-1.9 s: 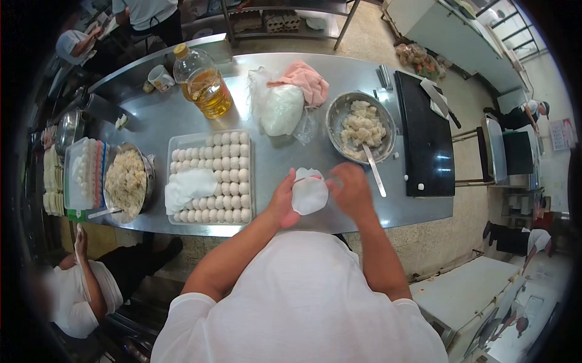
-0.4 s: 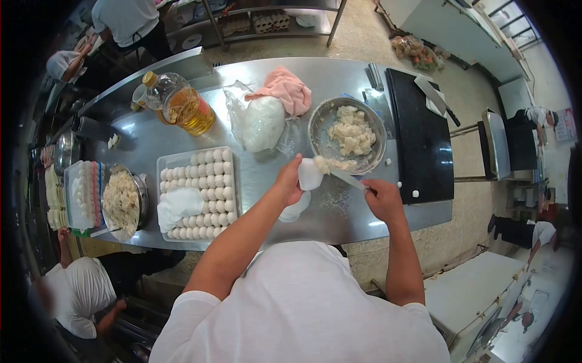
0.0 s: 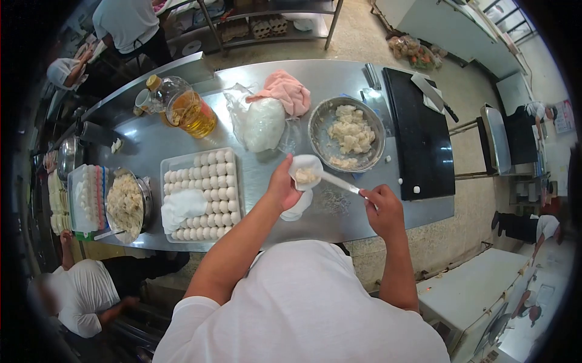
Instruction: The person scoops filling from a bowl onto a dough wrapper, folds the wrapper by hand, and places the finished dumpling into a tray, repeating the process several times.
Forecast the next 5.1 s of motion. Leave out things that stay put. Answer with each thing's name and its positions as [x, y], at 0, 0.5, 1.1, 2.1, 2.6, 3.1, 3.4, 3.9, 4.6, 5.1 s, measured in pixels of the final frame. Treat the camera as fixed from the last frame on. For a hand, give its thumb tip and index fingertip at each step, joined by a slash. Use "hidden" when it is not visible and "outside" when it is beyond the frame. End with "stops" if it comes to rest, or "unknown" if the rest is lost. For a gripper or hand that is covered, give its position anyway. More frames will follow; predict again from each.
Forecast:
flat metal filling spatula: [341, 184] [352, 179] [345, 180] [363, 177] stops
white dumpling wrapper: [306, 172] [315, 162] [324, 162] [304, 240] [301, 257] [301, 257] [308, 255] [312, 245] [314, 244] [321, 248]
left hand: [288, 152]/[309, 155] [296, 137]/[320, 140] [309, 140]/[331, 145] [320, 272]/[316, 212] [323, 279]/[326, 246] [324, 261]/[321, 241] [326, 259]/[324, 239] [323, 259]/[319, 229] [316, 257]/[314, 224] [321, 256]/[321, 232]
right hand: [370, 198]/[363, 189] [378, 201]/[373, 192] [377, 198]/[372, 189] [322, 264]/[341, 224] [328, 257]/[338, 255] [328, 250]/[337, 248] [328, 251]/[341, 246] [326, 247]/[330, 242] [319, 246]/[327, 239] [321, 248]/[331, 246]

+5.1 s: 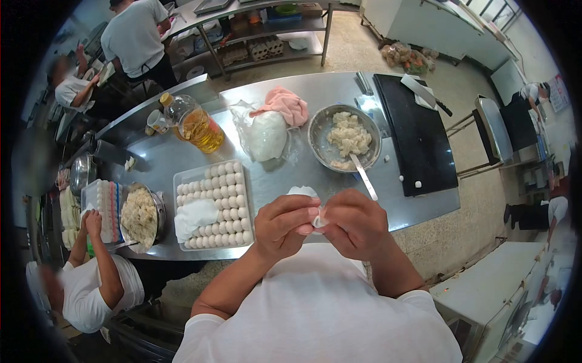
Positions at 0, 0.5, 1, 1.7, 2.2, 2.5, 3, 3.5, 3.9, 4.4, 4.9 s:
flat metal filling spatula: [363, 176] [363, 176] [363, 176] [363, 176] [363, 176] [363, 176] [363, 176] [363, 176] [363, 176] [363, 176] [356, 163]
white dumpling wrapper: [317, 221] [281, 217] [239, 219] hidden hidden hidden hidden hidden hidden hidden hidden
white dumpling wrapper: hidden hidden hidden hidden hidden hidden hidden hidden [306, 201] [355, 193] [310, 198]
stack of white dough wrappers: [303, 192] [303, 192] [303, 192] [303, 192] [303, 192] [303, 192] [295, 202] [298, 201] [297, 204] [286, 202] [274, 181]
left hand: [318, 229]/[316, 206] [269, 214]/[282, 181] [231, 222]/[234, 195] [199, 186]/[199, 185] [194, 179]/[195, 171] [197, 179]/[200, 170] [285, 217]/[285, 198] [294, 207]/[287, 190] [301, 202]/[303, 177] [287, 203]/[289, 188] [310, 197]/[314, 189]
right hand: [318, 222]/[325, 216] [281, 230]/[275, 203] [242, 227]/[231, 214] [198, 174]/[192, 166] [201, 175]/[197, 168] [256, 180]/[255, 169] [306, 215]/[306, 208] [306, 212]/[310, 208] [311, 206]/[320, 207] [369, 193]/[376, 180] [364, 175]/[367, 171]

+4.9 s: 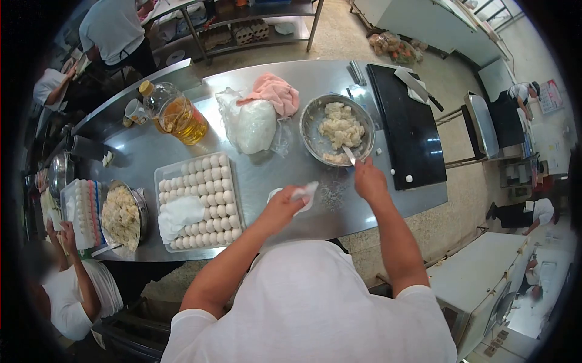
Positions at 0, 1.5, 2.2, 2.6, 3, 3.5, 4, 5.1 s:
flat metal filling spatula: [351, 157] [343, 169] [328, 180] [356, 164] [349, 171] stops
white dumpling wrapper: [305, 195] [310, 170] [302, 175] [296, 170] [293, 178] [294, 241] [304, 247] [302, 249]
left hand: [305, 195]/[309, 185] [294, 151]/[308, 153] [282, 155]/[305, 157] [274, 154]/[296, 152] [258, 172]/[297, 160] [314, 251]/[309, 225] [323, 254]/[318, 234] [311, 256]/[311, 236]
right hand: [358, 169]/[360, 165] [366, 175]/[359, 173] [358, 192]/[352, 187] [372, 181]/[370, 175] [312, 190]/[317, 180] [319, 242]/[330, 229] [332, 247]/[340, 242] [313, 248]/[315, 243]

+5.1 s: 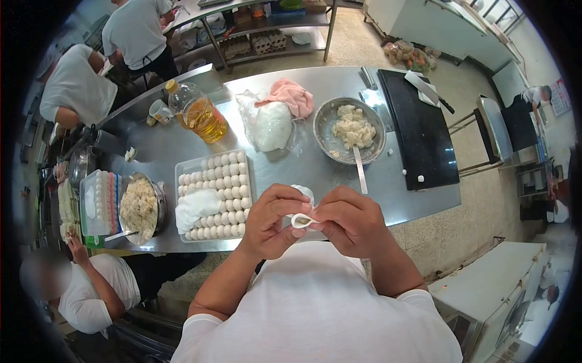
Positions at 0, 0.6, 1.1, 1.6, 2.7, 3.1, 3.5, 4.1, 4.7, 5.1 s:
white dumpling wrapper: [304, 221] [297, 210] [262, 185] [223, 187] hidden hidden hidden hidden hidden hidden
stack of white dough wrappers: [304, 192] [304, 192] [304, 192] [304, 192] [304, 192] [304, 192] [276, 195] [310, 198] [317, 201] [310, 204]
left hand: [313, 229]/[313, 210] [294, 210]/[296, 190] [250, 187]/[252, 157] [210, 184]/[218, 165] [194, 169]/[190, 149] [195, 173]/[198, 152] [286, 210]/[286, 191] [305, 194]/[307, 189] [312, 196]/[319, 189] [304, 197]/[312, 189]
right hand: [315, 223]/[316, 213] [300, 207]/[304, 202] [263, 197]/[257, 173] [228, 194]/[225, 181] [199, 168]/[196, 164] [294, 191]/[295, 180] [305, 202]/[308, 191] [312, 201]/[313, 203] [316, 204]/[320, 206] [311, 206]/[315, 208]

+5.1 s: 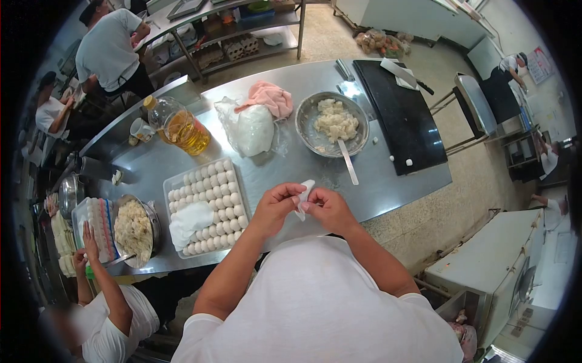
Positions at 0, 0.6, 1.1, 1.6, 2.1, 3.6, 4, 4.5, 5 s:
flat metal filling spatula: [347, 162] [347, 162] [347, 162] [349, 151] [357, 141] [334, 150] [332, 166] [351, 146] [358, 157]
white dumpling wrapper: [306, 196] [314, 192] [374, 168] [297, 186] [303, 179] [301, 160] [304, 167] [295, 161] [291, 170]
stack of white dough wrappers: [303, 202] [307, 198] [297, 185] stops
left hand: [296, 196]/[303, 187] [298, 186]/[300, 184] [282, 187]/[276, 177] [293, 175]/[296, 169] [300, 184]/[302, 173] [284, 144]/[299, 145] [289, 149]/[308, 151] [274, 148]/[293, 145] [253, 168]/[291, 153]
right hand: [305, 204]/[308, 206] [330, 193]/[332, 178] [374, 174]/[376, 164] [350, 172]/[351, 167] [368, 145]/[365, 143] [358, 157]/[353, 154] [363, 172]/[358, 168] [364, 162]/[364, 158] [313, 176]/[320, 166]

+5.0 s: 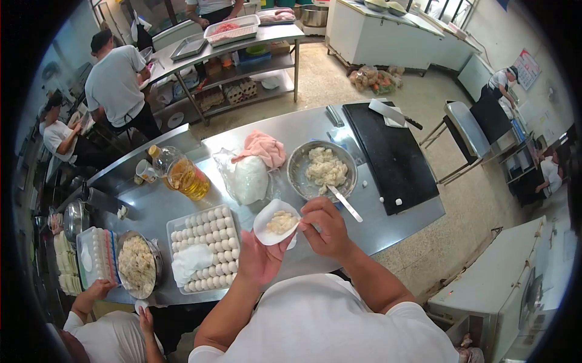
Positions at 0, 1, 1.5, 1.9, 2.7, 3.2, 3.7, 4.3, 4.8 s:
white dumpling wrapper: [276, 222] [280, 265] [282, 264] [287, 259] [289, 254] [299, 248] [278, 239] [246, 247] [213, 243]
left hand: [243, 222]/[277, 207] [296, 265]/[290, 244] [298, 268]/[292, 250] [297, 265]/[290, 248] [292, 259]/[288, 239] [294, 253]/[291, 240] [269, 236]/[271, 208] [240, 248]/[241, 228] [209, 247]/[201, 226]
right hand: [296, 227]/[301, 219] [301, 263]/[303, 255] [296, 255]/[302, 249] [298, 257]/[300, 249] [299, 253]/[297, 246] [298, 252]/[302, 245] [282, 256]/[274, 227] [252, 257]/[243, 243] [224, 248]/[213, 234]

